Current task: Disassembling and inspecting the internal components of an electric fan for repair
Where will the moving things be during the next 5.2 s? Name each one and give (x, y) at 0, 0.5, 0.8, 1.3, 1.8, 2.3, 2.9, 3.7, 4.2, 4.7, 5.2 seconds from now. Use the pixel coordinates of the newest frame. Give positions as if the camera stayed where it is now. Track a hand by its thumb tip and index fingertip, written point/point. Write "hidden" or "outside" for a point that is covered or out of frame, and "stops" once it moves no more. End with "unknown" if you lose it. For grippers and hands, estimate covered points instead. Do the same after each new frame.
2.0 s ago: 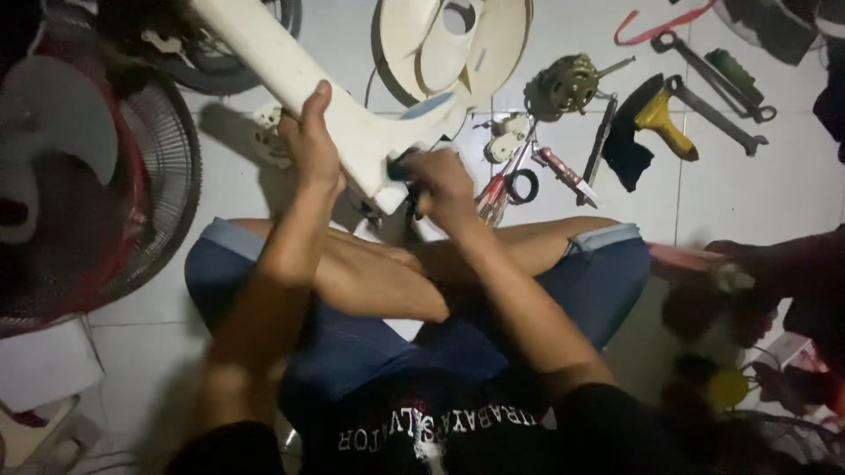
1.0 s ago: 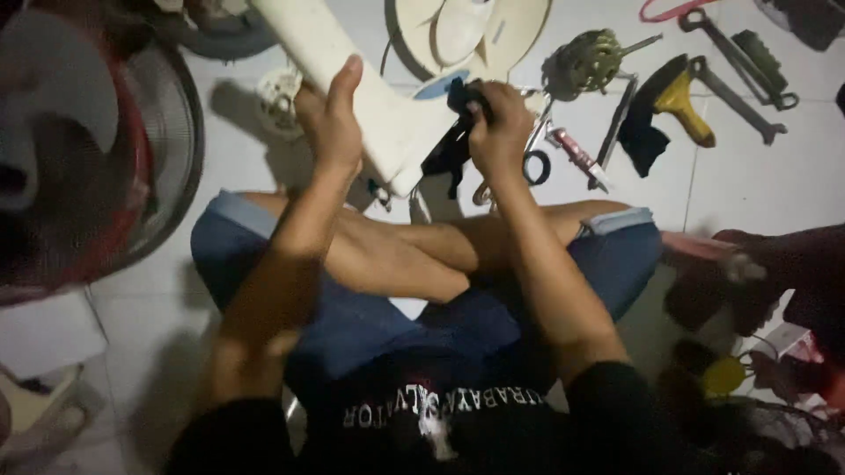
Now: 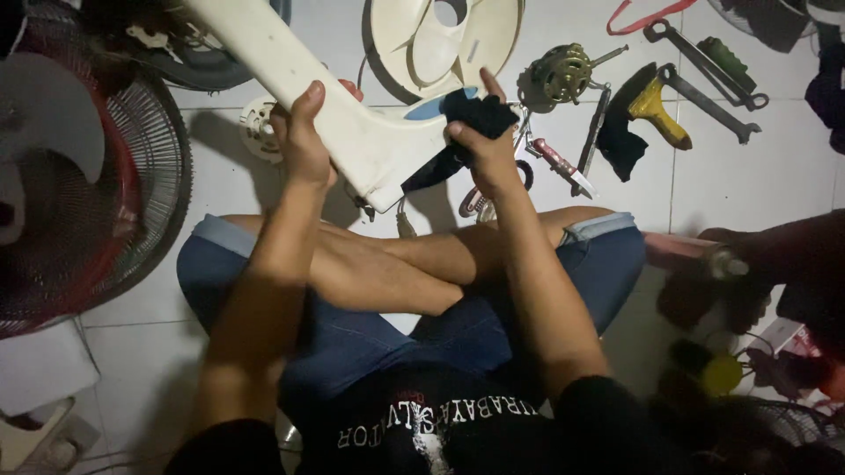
cream plastic fan stand column: (338, 116) (337, 118) (321, 112) (328, 113) (340, 109) (344, 111) (340, 111) (348, 106) (346, 116) (359, 110) (351, 111)
black wiping cloth: (475, 119) (508, 101) (531, 96) (524, 114) (429, 136) (483, 108) (387, 178) (379, 187) (433, 130) (439, 135) (418, 151)
left hand: (316, 94)/(331, 79) (320, 99)/(328, 69) (279, 93)/(306, 58) (302, 94)/(318, 52) (323, 105)/(327, 65) (324, 95)/(325, 70) (316, 89)/(320, 84) (332, 89)/(318, 95) (320, 88)/(319, 89) (330, 86)/(357, 68) (331, 71)/(339, 58)
right hand: (453, 134)/(482, 71) (493, 100)/(485, 91) (510, 99)/(541, 61) (575, 100)/(488, 79) (415, 149)/(427, 93) (483, 103)/(510, 62) (374, 192)/(380, 133) (370, 196)/(376, 141) (423, 138)/(440, 82) (432, 139)/(457, 122) (412, 167)/(415, 138)

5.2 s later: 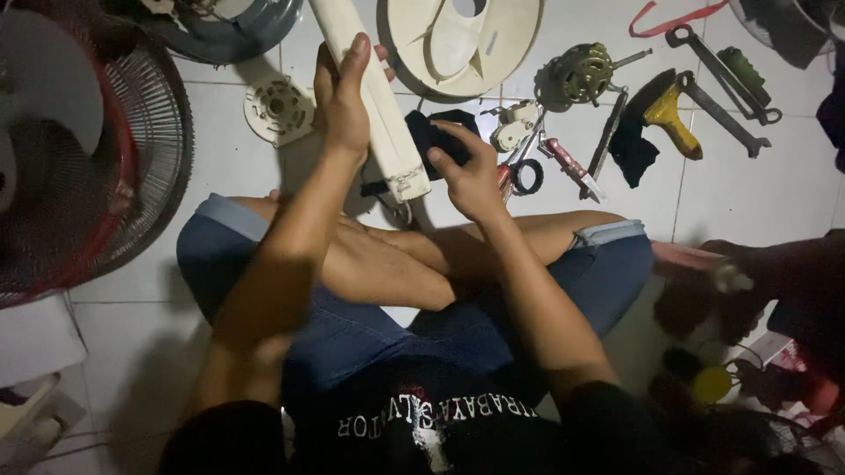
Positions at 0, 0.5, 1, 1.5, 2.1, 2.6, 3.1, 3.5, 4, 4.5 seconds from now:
cream plastic fan stand column: (374, 92) (362, 90) (361, 92) (363, 84) (363, 75) (369, 90) (391, 79) (385, 84) (382, 81) (393, 80)
black wiping cloth: (436, 140) (397, 156) (392, 148) (407, 136) (391, 124) (420, 172) (399, 151) (399, 176) (391, 145) (400, 123)
left hand: (359, 48)/(365, 36) (333, 46)/(337, 44) (328, 44)/(337, 45) (330, 44)/(319, 38) (337, 49)/(332, 40) (344, 52)/(350, 48) (379, 68)/(373, 42) (370, 62)/(371, 45) (357, 54)/(372, 44) (373, 56)/(374, 37)
right hand: (429, 156)/(433, 127) (428, 178)/(405, 151) (401, 179)/(385, 156) (407, 189)/(382, 169) (402, 139)/(387, 107) (438, 193)/(419, 177) (420, 175)/(398, 140) (420, 193)/(405, 166) (406, 168)/(398, 137) (408, 143)/(405, 105)

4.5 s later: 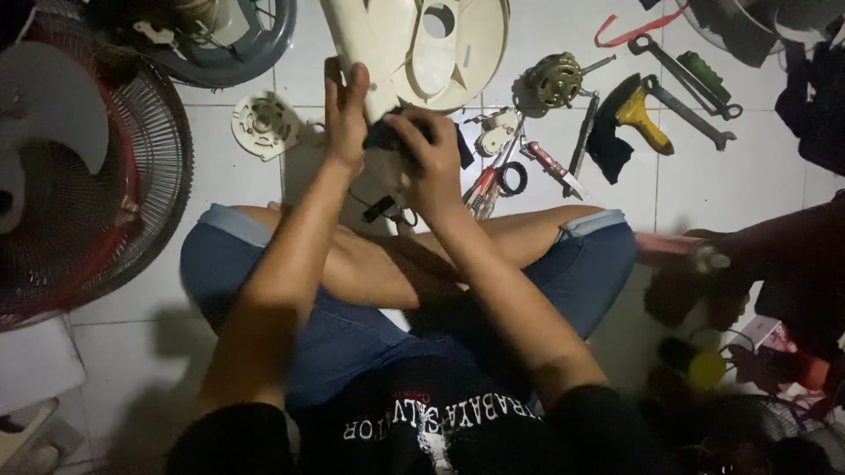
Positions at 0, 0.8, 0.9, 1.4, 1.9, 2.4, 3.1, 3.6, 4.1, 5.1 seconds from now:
cream plastic fan stand column: (378, 95) (375, 98) (370, 103) (373, 112) (379, 112) (401, 99) (402, 115) (392, 113) (403, 113) (374, 111)
black wiping cloth: (385, 132) (405, 126) (414, 155) (458, 181) (429, 164) (397, 139) (407, 54) (404, 95) (414, 98) (387, 169)
left hand: (359, 73)/(358, 58) (357, 77)/(369, 67) (339, 69)/(362, 70) (339, 69)/(370, 61) (354, 73)/(379, 73) (373, 85)/(386, 65) (397, 97)/(395, 77) (381, 100)/(377, 71) (378, 94)/(391, 74) (353, 66)/(374, 64)
right hand: (394, 150)/(389, 115) (410, 125)/(401, 111) (420, 167)/(407, 145) (478, 168)/(456, 155) (438, 176)/(442, 149) (400, 144)/(398, 119) (403, 71)/(421, 25) (399, 111)/(415, 81) (404, 110)/(435, 64) (387, 174)/(404, 128)

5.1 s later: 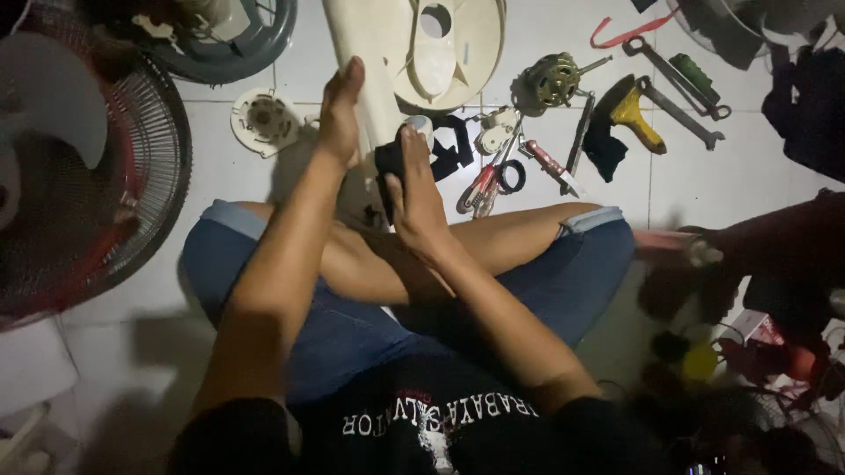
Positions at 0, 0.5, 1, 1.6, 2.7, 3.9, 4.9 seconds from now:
cream plastic fan stand column: (374, 112) (364, 114) (357, 110) (359, 111) (377, 126) (407, 154) (388, 151)
black wiping cloth: (388, 169) (363, 66) (443, 135) (430, 151) (503, 138) (516, 122) (451, 179)
left hand: (353, 67)/(374, 65) (345, 70)/(381, 79) (290, 57)/(341, 43) (292, 60)/(324, 37) (277, 70)/(311, 76) (328, 158)/(283, 174) (351, 153)/(349, 160)
right hand: (388, 174)/(404, 129) (360, 84)/(382, 28) (449, 153)/(452, 109) (448, 190)/(433, 134) (527, 132)/(520, 119) (537, 121)/(523, 121) (441, 180)/(443, 152)

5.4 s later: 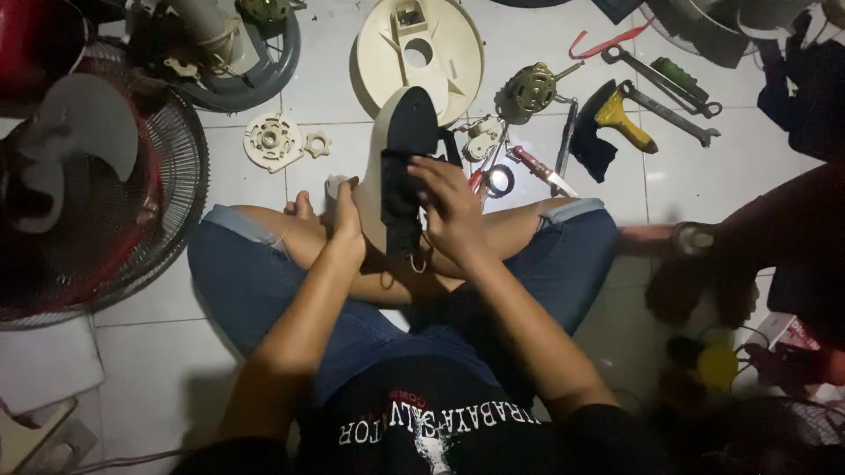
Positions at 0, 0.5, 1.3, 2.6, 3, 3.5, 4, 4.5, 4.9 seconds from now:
cream plastic fan stand column: (392, 178) (400, 180) (403, 182) (391, 186) (386, 179) (391, 179) (361, 160) (360, 162) (375, 172)
black wiping cloth: (407, 187) (439, 183) (431, 167) (473, 157) (397, 204) (406, 209) (454, 199) (380, 235) (403, 221)
left hand: (352, 176)/(352, 185) (351, 176)/(364, 185) (363, 183)/(374, 183) (376, 178)/(383, 201) (372, 167)/(372, 201) (372, 180)/(372, 208) (325, 149)/(354, 162) (331, 154)/(366, 168) (341, 169)/(367, 169)
right hand: (417, 191)/(409, 170) (419, 174)/(434, 173) (410, 176)/(442, 142) (446, 162)/(483, 131) (398, 212)/(390, 169) (401, 211)/(387, 200) (465, 205)/(465, 168) (373, 251)/(365, 223) (416, 223)/(403, 214)

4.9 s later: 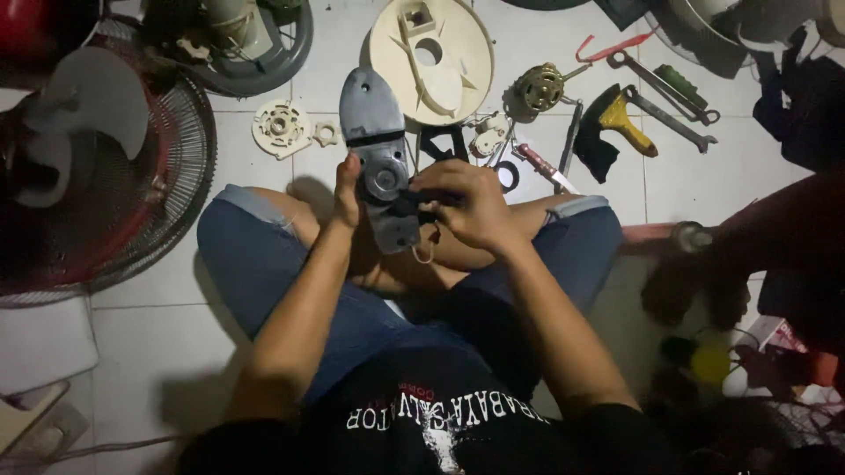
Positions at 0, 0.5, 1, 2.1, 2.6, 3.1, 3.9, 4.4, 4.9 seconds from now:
cream plastic fan stand column: (379, 161) (380, 164) (381, 163) (400, 163) (404, 160) (396, 174) (403, 175) stops
black wiping cloth: (416, 203) (426, 199) (430, 185) (404, 197) (398, 198) (400, 112) (393, 113) (397, 117) (409, 112)
left hand: (345, 156)/(371, 158) (352, 164)/(368, 158) (353, 156)/(367, 191) (382, 170)/(382, 188) (383, 160)/(379, 178) (374, 170)/(382, 184) (379, 169)/(382, 186) (382, 160)/(373, 191) (375, 179)/(384, 194)
right hand: (428, 205)/(417, 195) (410, 212)/(415, 196) (415, 194)/(425, 173) (417, 211)/(391, 175) (413, 213)/(390, 176) (427, 120)/(401, 67) (399, 117)/(381, 80) (418, 126)/(386, 83) (417, 128)/(400, 83)

